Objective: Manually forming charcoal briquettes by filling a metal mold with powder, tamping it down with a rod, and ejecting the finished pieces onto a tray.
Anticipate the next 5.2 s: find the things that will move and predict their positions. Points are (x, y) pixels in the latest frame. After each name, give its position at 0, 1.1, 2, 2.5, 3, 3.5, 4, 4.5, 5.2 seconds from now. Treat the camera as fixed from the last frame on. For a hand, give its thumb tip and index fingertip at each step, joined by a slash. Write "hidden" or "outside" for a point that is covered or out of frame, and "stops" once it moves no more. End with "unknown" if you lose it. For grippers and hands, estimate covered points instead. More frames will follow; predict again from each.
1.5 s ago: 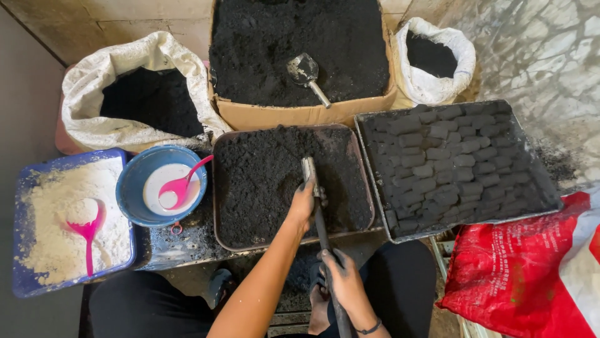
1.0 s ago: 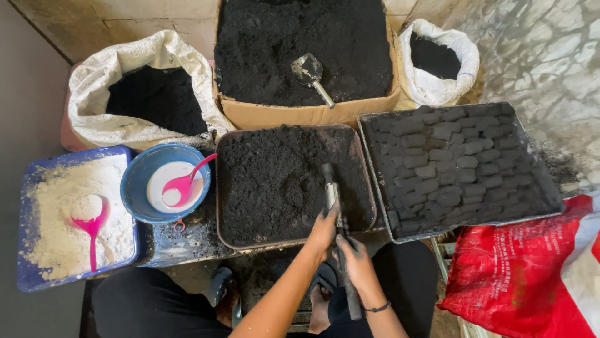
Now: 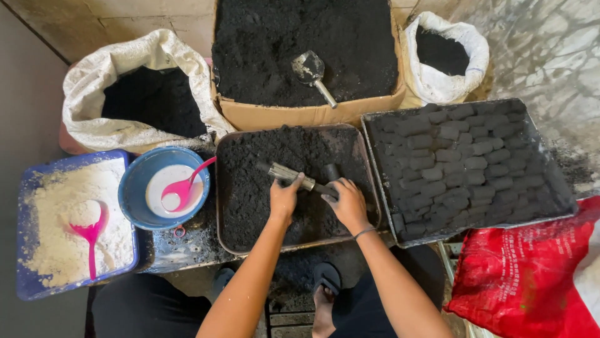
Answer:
short metal tube mold: (292, 177) (291, 175) (291, 175) (287, 167) (278, 155) (315, 184) (314, 180) (314, 180) (325, 179)
long dark tamping rod: (323, 190) (328, 189) (328, 189) (328, 189) (338, 171) (346, 180) stops
cylindrical charcoal briquette: (332, 173) (387, 179) hidden hidden hidden hidden hidden hidden hidden
left hand: (303, 176)/(287, 174) (300, 178)/(283, 173) (296, 182)/(278, 178) (280, 157)/(271, 162) (292, 156)/(278, 139) (316, 197)/(314, 173) (294, 207)/(270, 178) (292, 203)/(267, 178) (315, 195)/(318, 180)
right hand: (323, 195)/(328, 187) (385, 158)/(386, 158) (398, 162)/(414, 169) (325, 193)/(327, 186) (342, 185)/(348, 181) (311, 198)/(314, 177) (305, 187)/(311, 171) (305, 186)/(319, 178) (338, 171)/(334, 177)

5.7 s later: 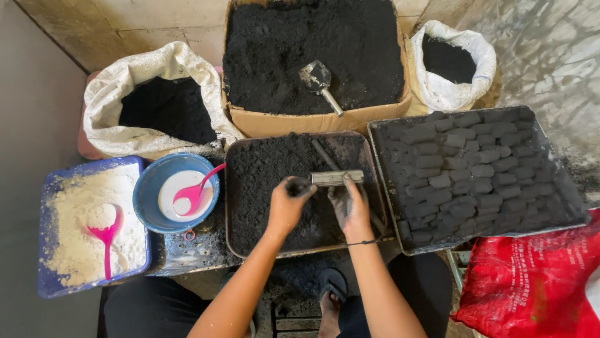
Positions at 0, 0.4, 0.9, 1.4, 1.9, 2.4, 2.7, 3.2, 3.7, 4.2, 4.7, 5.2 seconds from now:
short metal tube mold: (337, 177) (321, 188) stops
left hand: (317, 189)/(309, 185) (285, 209)/(261, 187) (290, 202)/(283, 184) (281, 183)/(270, 175) (322, 182)/(316, 170) (324, 173)/(319, 164) (292, 201)/(275, 173) (273, 204)/(269, 190) (308, 179)/(299, 173) (327, 178)/(319, 171) (293, 189)/(276, 163) (290, 199)/(278, 178)
right hand: (343, 177)/(343, 179) (312, 195)/(322, 181) stops

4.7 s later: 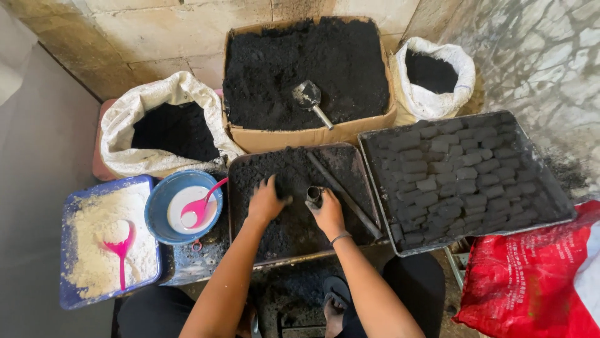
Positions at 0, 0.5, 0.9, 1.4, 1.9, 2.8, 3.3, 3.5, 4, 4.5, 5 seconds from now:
left hand: (289, 198)/(273, 175) (288, 207)/(276, 188) (276, 196)/(269, 189) (318, 189)/(308, 177) (318, 186)/(312, 176) (280, 218)/(272, 198) (295, 184)/(287, 178) (314, 187)/(308, 178) (314, 210)/(311, 190) (319, 211)/(316, 194) (312, 210)/(309, 187)
right hand: (307, 204)/(316, 191) (309, 204)/(316, 191) (309, 203)/(316, 192) (308, 204)/(316, 190) (310, 204)/(316, 192) (308, 204)/(315, 193) (308, 204)/(316, 193) (310, 203)/(315, 190) (314, 209)/(317, 190) (320, 211)/(316, 191) (314, 209)/(316, 193)

